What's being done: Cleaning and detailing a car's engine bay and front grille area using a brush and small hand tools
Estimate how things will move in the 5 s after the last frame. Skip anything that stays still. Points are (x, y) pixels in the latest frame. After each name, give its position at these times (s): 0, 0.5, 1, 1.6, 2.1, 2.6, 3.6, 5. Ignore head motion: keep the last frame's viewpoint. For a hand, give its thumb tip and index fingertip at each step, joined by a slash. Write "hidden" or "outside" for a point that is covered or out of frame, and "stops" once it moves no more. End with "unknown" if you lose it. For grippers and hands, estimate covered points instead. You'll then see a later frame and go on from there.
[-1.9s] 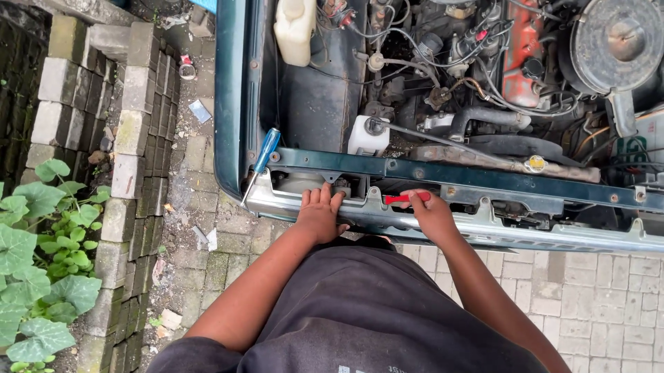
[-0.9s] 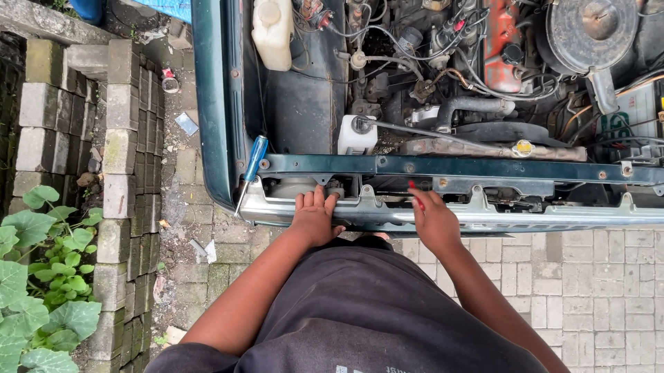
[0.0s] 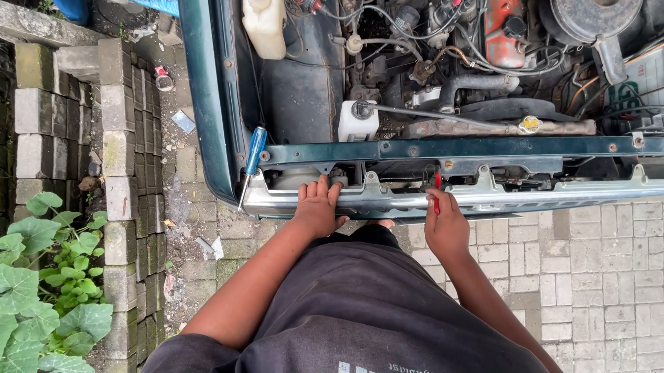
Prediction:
flat red-handled brush: (437, 190) (446, 187) (439, 184) (431, 169) (421, 167) (420, 163) (387, 170) (443, 146)
left hand: (348, 220)/(338, 184) (347, 220)/(338, 185) (347, 220)/(338, 184) (346, 219)/(338, 184) (347, 220)/(339, 184) (348, 221)/(340, 185) (347, 220)/(339, 184) (383, 161)/(353, 128)
right hand: (433, 202)/(428, 194) (440, 202)/(435, 191) (435, 201)/(426, 189) (440, 183)/(427, 173) (429, 181)/(415, 170) (432, 173)/(415, 166) (401, 176)/(384, 168) (463, 137)/(439, 140)

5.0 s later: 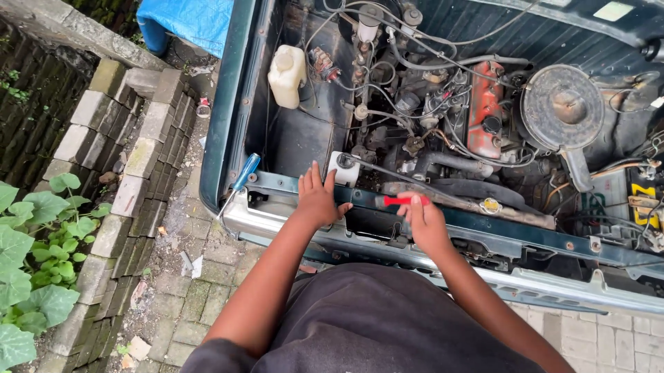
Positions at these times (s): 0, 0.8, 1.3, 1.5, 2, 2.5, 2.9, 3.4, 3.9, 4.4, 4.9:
flat red-handled brush: (400, 201) (365, 144) (361, 163) (365, 172) (406, 184) (414, 224) (428, 216) (454, 246) (422, 254) (396, 238) (373, 229)
right hand: (418, 197)/(399, 196) (372, 142)/(366, 141) (369, 163)/(358, 159) (373, 176)/(365, 170) (416, 179)/(403, 181) (431, 217)/(416, 214) (440, 227)/(426, 219) (467, 261)/(459, 248) (444, 261)/(426, 253) (404, 245)/(396, 234) (373, 235)/(368, 226)

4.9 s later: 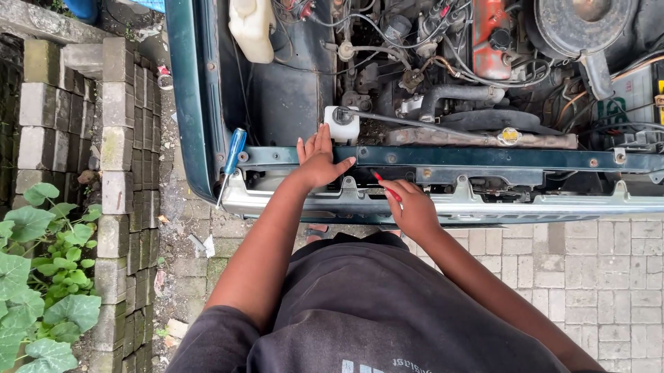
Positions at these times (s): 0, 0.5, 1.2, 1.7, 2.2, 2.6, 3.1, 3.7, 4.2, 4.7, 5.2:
flat red-handled brush: (387, 188) (381, 184) (405, 187) (406, 186) (404, 185) (405, 187) (402, 185) (413, 188) (397, 193) (399, 190) (402, 185)
right hand: (388, 194)/(380, 185) (383, 190)/(375, 180) (406, 194)/(400, 184) (410, 194)/(405, 183) (405, 194)/(400, 183) (406, 193)/(402, 182) (406, 193)/(401, 183) (413, 195)/(409, 186) (398, 199)/(394, 187) (399, 197)/(396, 188) (402, 190)/(397, 181)

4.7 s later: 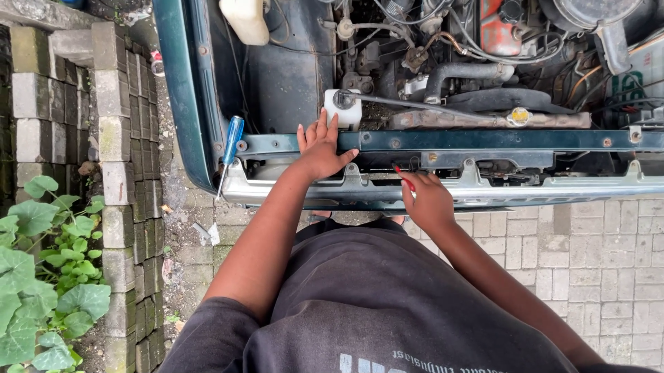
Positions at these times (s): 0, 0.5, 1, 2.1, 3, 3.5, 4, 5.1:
flat red-handled brush: (404, 177) (407, 172) (402, 179) (364, 179) (326, 175) (328, 174) (343, 167) (329, 175)
left hand: (358, 154)/(334, 116) (358, 153)/(335, 116) (357, 153)/(336, 116) (317, 195)/(315, 181) (316, 203)/(306, 173) (319, 202)/(306, 175) (325, 204)/(309, 174) (306, 196)/(296, 173)
right hand: (403, 185)/(400, 175) (407, 178)/(402, 169) (418, 174)/(404, 174) (372, 174)/(358, 175) (329, 178)/(328, 172) (329, 179)/(325, 171) (343, 169)/(337, 162) (332, 182)/(327, 174)

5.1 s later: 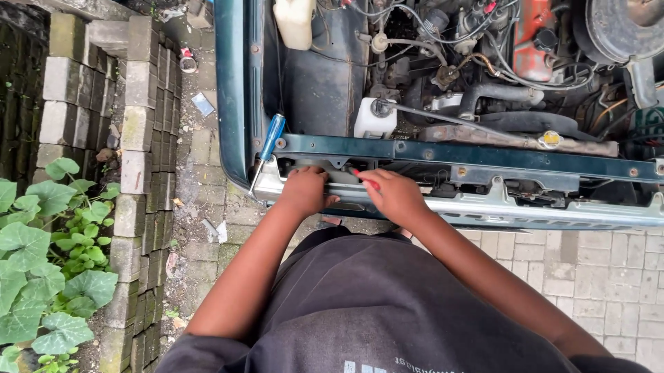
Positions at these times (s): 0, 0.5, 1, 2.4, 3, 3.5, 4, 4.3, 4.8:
flat red-handled brush: (363, 178) (361, 177) (358, 177) (375, 172) (372, 156) (422, 152) (377, 167) (373, 166) (385, 169)
left hand: (335, 198)/(326, 175) (330, 201)/(313, 171) (341, 201)/(314, 165) (305, 141)/(329, 146) (303, 139)/(341, 141) (309, 141)/(340, 145) (346, 196)/(335, 175) (337, 208)/(325, 172) (337, 202)/(325, 175)
right hand: (366, 185)/(360, 177) (355, 179)/(352, 175) (359, 182)/(351, 174) (380, 171)/(371, 166) (398, 154)/(386, 146) (433, 151)/(421, 151) (380, 169)/(372, 161) (376, 169)/(369, 164) (391, 172)/(382, 165)

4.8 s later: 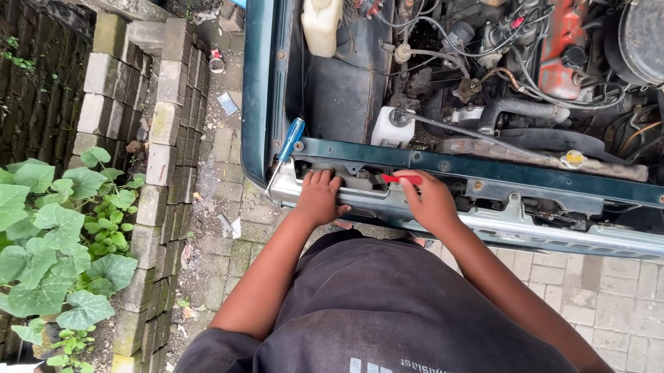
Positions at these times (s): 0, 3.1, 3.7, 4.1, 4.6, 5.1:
flat red-handled brush: (399, 179) (353, 185) (318, 158) (307, 169) (315, 161) (307, 165)
round wooden brush with red tip: hidden (648, 227) (389, 161) (331, 168) stops
left hand: (350, 208)/(339, 180) (368, 198)/(361, 183) (324, 161)/(323, 157) (314, 166)/(314, 167) (316, 161)/(318, 156) (309, 167)/(310, 162)
right hand: (405, 183)/(397, 175) (628, 245)/(632, 234) (397, 152)/(391, 151) (334, 169)/(330, 165) (333, 173)/(335, 171) (337, 175)/(334, 169)

